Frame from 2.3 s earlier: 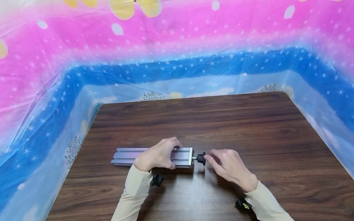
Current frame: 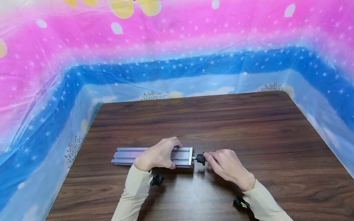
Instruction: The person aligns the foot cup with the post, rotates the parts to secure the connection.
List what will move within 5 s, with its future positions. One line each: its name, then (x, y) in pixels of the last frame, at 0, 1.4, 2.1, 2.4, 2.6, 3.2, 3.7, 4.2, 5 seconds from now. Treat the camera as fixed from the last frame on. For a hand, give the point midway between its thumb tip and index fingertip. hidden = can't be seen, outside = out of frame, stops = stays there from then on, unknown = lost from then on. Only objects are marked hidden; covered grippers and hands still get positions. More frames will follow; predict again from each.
right hand: (204, 158) (199, 153) (198, 156) (200, 158) (199, 156) (197, 157) (200, 157) stops

